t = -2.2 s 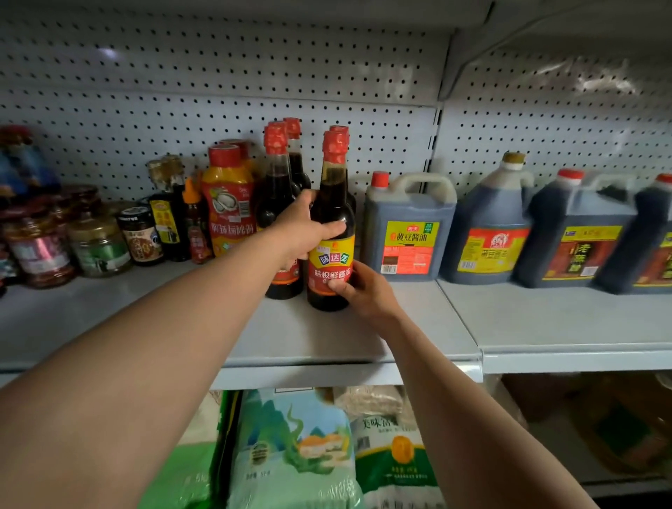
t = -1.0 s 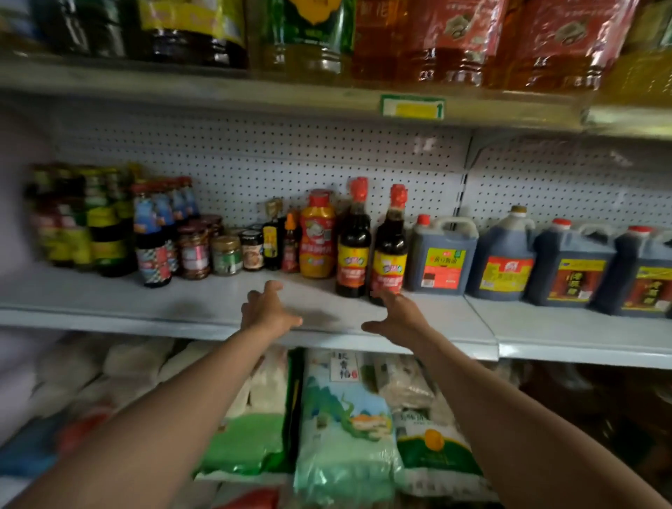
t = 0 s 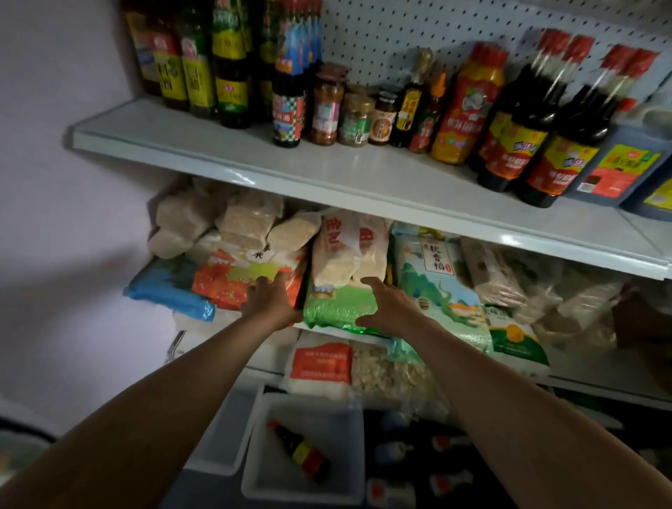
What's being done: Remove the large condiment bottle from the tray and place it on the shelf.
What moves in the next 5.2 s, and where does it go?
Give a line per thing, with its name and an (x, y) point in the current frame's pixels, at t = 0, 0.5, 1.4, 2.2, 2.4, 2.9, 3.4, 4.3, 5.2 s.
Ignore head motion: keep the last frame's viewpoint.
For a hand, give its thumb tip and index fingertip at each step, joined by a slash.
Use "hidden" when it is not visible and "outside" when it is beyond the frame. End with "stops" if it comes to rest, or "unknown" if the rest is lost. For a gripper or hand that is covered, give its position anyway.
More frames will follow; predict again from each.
dark soy sauce bottle with red cap: (304, 453) (304, 453) (299, 446) (302, 424) (314, 400) (417, 288) (642, 178) (607, 158) (619, 155)
left hand: (308, 318)/(288, 276) (301, 391)/(286, 371) (295, 428)/(288, 437) (296, 398)/(294, 402) (308, 368)/(306, 371) (436, 230)/(416, 224) outside/(655, 104) (640, 130)/(624, 105) outside
right hand: (356, 321)/(364, 277) (331, 403)/(337, 376) (305, 472)/(314, 450) (311, 450)/(316, 440) (330, 424)/(327, 419) (407, 339)/(409, 315) (595, 233)/(594, 208) (570, 198)/(574, 184) (568, 198)/(574, 184)

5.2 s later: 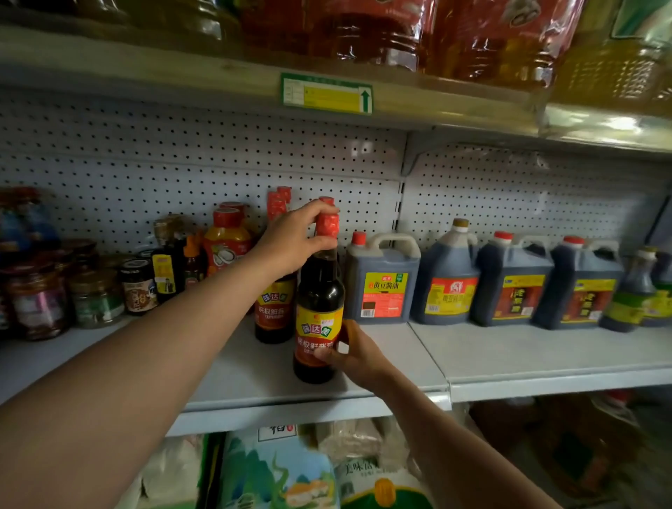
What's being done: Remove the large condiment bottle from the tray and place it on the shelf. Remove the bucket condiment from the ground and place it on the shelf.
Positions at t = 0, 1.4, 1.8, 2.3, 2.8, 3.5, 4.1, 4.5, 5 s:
dark soy sauce bottle with red cap: (319, 307) (319, 291) (316, 287) (315, 283) stops
left hand: (337, 240)/(336, 208) (329, 261)/(330, 198) (326, 262)/(325, 196) (324, 255)/(323, 193) (322, 256)/(321, 192) (342, 309)/(316, 257) outside/(306, 472) outside outside
right hand: (314, 350)/(329, 326) (316, 329)/(329, 310) (312, 321)/(326, 304) (311, 316)/(325, 301) (310, 316)/(326, 301) (371, 352)/(384, 331) outside/(394, 456) outside outside

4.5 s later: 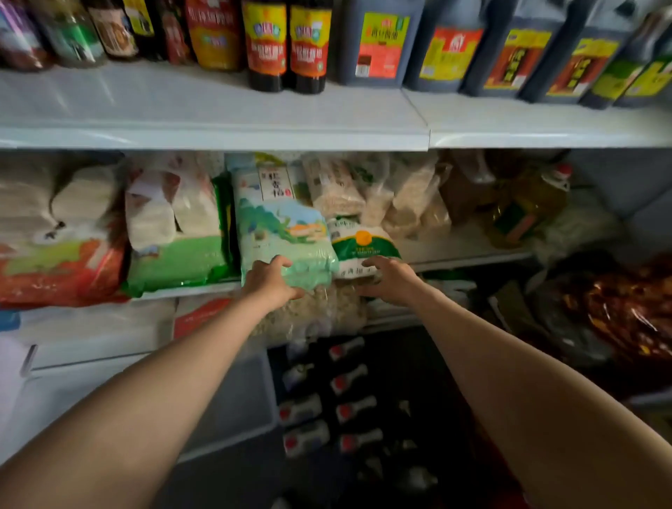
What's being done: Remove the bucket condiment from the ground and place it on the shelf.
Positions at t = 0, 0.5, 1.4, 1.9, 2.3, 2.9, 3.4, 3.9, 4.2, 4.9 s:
square soy sauce jug with red cap: (306, 439) (306, 439) (306, 439) (303, 439) (301, 445) (302, 447) (297, 471) (299, 395) (329, 289) (417, 34)
left hand: (306, 292)/(289, 266) (284, 356)/(263, 338) (291, 438)/(280, 436) (293, 445)/(283, 431) (291, 450)/(282, 428) (290, 437)/(285, 436) (277, 442)/(279, 456) (291, 368)/(282, 364) (325, 277)/(301, 238) (410, 31)/outside
right hand: (356, 289)/(366, 264) (339, 363)/(348, 345) (315, 429)/(321, 419) (307, 442)/(319, 422) (310, 452)/(322, 434) (312, 435)/(315, 432) (301, 461)/(306, 450) (310, 377)/(314, 374) (340, 268)/(346, 269) (434, 27)/(437, 14)

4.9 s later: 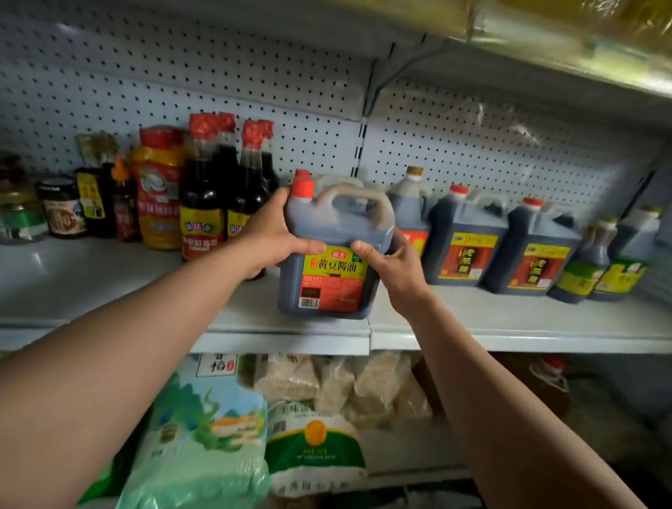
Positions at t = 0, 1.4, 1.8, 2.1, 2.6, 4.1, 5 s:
square soy sauce jug with red cap: (334, 254) (322, 246) (318, 244) (318, 246) (317, 248) (331, 220) (331, 220)
left hand: (326, 251)/(306, 197) (316, 242)/(298, 193) (310, 238)/(295, 190) (310, 239)/(293, 191) (308, 239)/(283, 193) outside outside
right hand: (353, 248)/(361, 233) (336, 264)/(341, 246) (329, 257)/(339, 244) (329, 260)/(338, 246) (326, 257)/(339, 249) outside outside

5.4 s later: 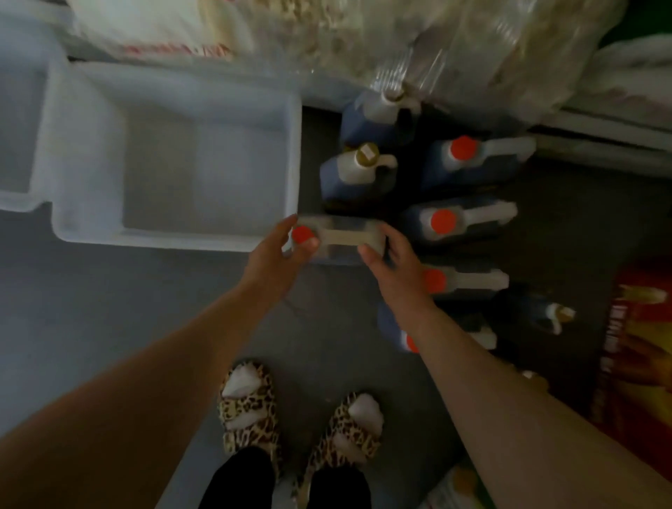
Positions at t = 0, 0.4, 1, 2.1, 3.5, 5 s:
right hand: (356, 246)/(374, 226) (356, 243)/(366, 220) (352, 243)/(362, 233) unknown

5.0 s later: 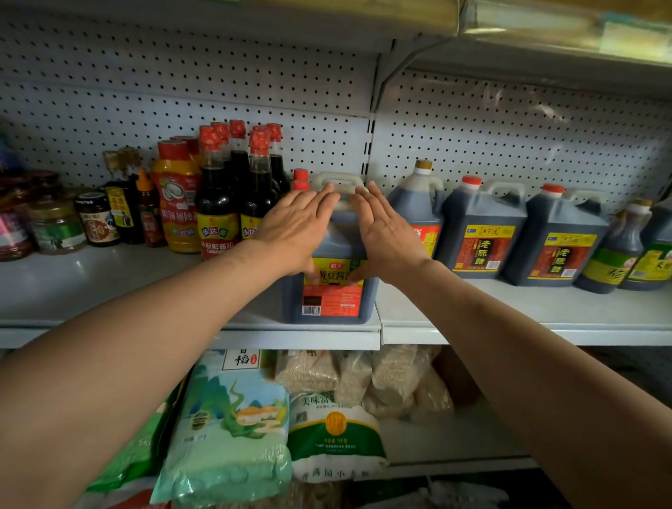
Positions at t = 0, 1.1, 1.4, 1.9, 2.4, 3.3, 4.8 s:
square soy sauce jug with red cap: (334, 190) (333, 179) (332, 175) (333, 173) (332, 181) (332, 181) hidden
square soy sauce jug with red cap: (332, 262) (329, 242) (326, 233) (324, 233) (324, 232) (322, 246) hidden
square soy sauce jug with red cap: (332, 179) (329, 170) (329, 166) (327, 166) (327, 170) (327, 170) hidden
left hand: (321, 283)/(332, 186) (314, 252)/(327, 176) (314, 245)/(325, 174) (315, 249)/(326, 173) (313, 243)/(325, 170) (250, 383)/(224, 358) outside
right hand: (343, 281)/(357, 189) (339, 263)/(349, 182) (336, 251)/(345, 179) (337, 252)/(346, 180) (336, 251)/(346, 176) (309, 375)/(326, 324) outside

